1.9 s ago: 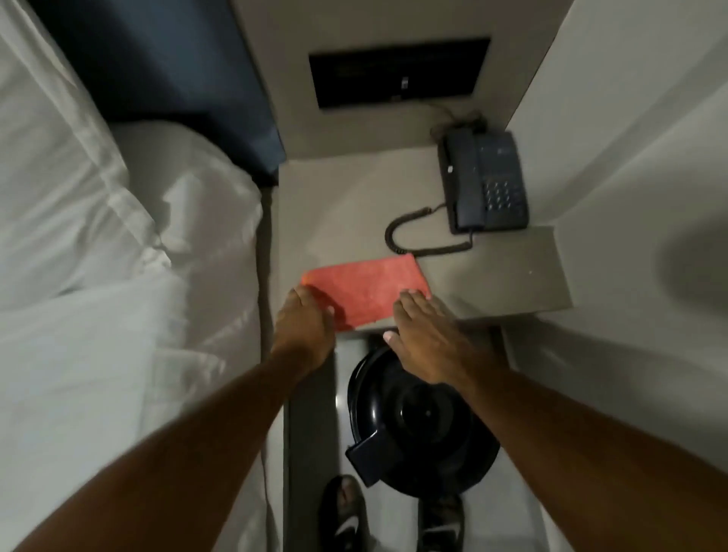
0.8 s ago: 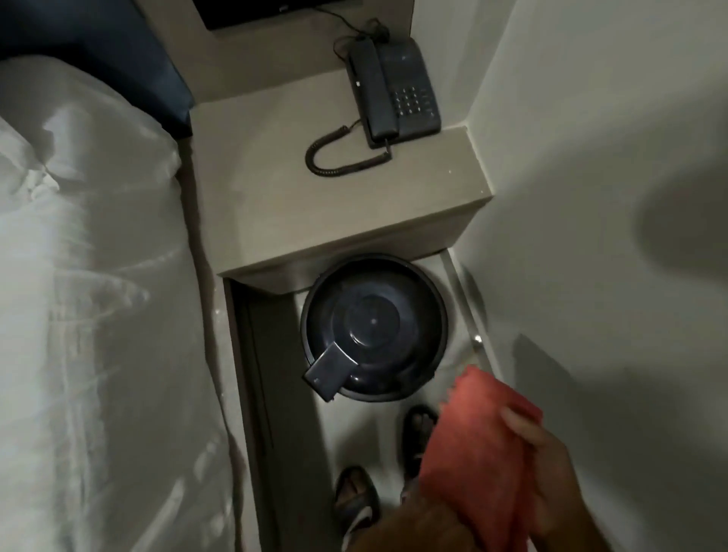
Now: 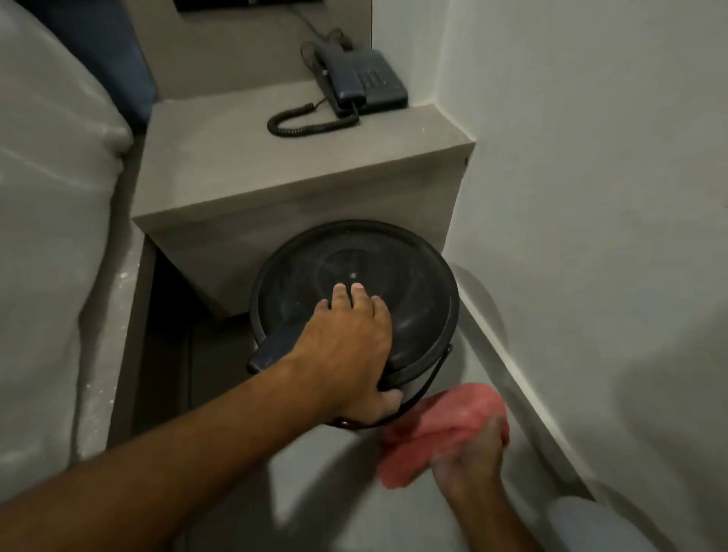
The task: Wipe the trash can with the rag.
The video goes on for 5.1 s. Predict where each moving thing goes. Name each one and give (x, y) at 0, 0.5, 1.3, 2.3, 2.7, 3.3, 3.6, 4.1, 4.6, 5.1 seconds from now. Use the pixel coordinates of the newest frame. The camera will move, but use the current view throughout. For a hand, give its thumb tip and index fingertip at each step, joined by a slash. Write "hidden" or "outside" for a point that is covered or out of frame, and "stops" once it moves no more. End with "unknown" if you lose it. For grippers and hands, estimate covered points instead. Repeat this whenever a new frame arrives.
coral red rag: (513, 438) (498, 412) (427, 409) (439, 414) (455, 418) (501, 453) (496, 383) (468, 403) (476, 410) (468, 418)
black pedal trash can with lid: (355, 324) (369, 352) (361, 347) (372, 341) (376, 356) (385, 374) (399, 368) (377, 346) (382, 341) (370, 334)
left hand: (400, 388)/(382, 284) (347, 326)/(337, 271) (356, 294)/(344, 257) (340, 292)/(332, 258) (346, 319)/(337, 285) (331, 346)/(333, 283) (358, 366)/(357, 293) (307, 427)/(353, 349) (485, 386)/(455, 305) (428, 423)/(414, 323)

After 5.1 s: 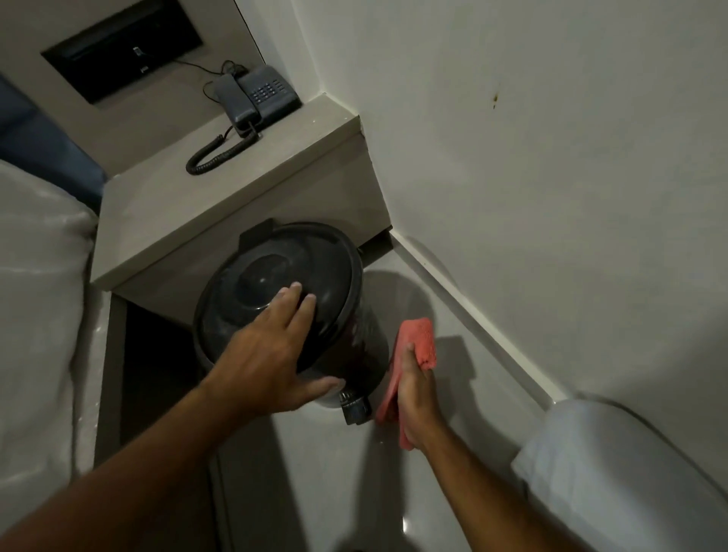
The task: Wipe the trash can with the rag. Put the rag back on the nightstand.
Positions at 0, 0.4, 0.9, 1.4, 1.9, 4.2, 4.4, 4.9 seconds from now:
coral red rag: (409, 366) (419, 361) (346, 316) (312, 330) (312, 359) (135, 125) outside outside
black pedal trash can with lid: (291, 319) (308, 357) (299, 349) (304, 347) (307, 337) (341, 350) stops
left hand: (335, 377)/(311, 298) (244, 339)/(252, 265) (233, 313)/(246, 263) (236, 305)/(249, 257) (231, 310)/(247, 253) (161, 266)/(172, 246) outside outside
right hand: (405, 341)/(382, 355) (402, 342)/(380, 380) (306, 300)/(315, 283) (251, 361)/(277, 305) (250, 381)/(268, 329) (166, 71)/(137, 61) outside outside

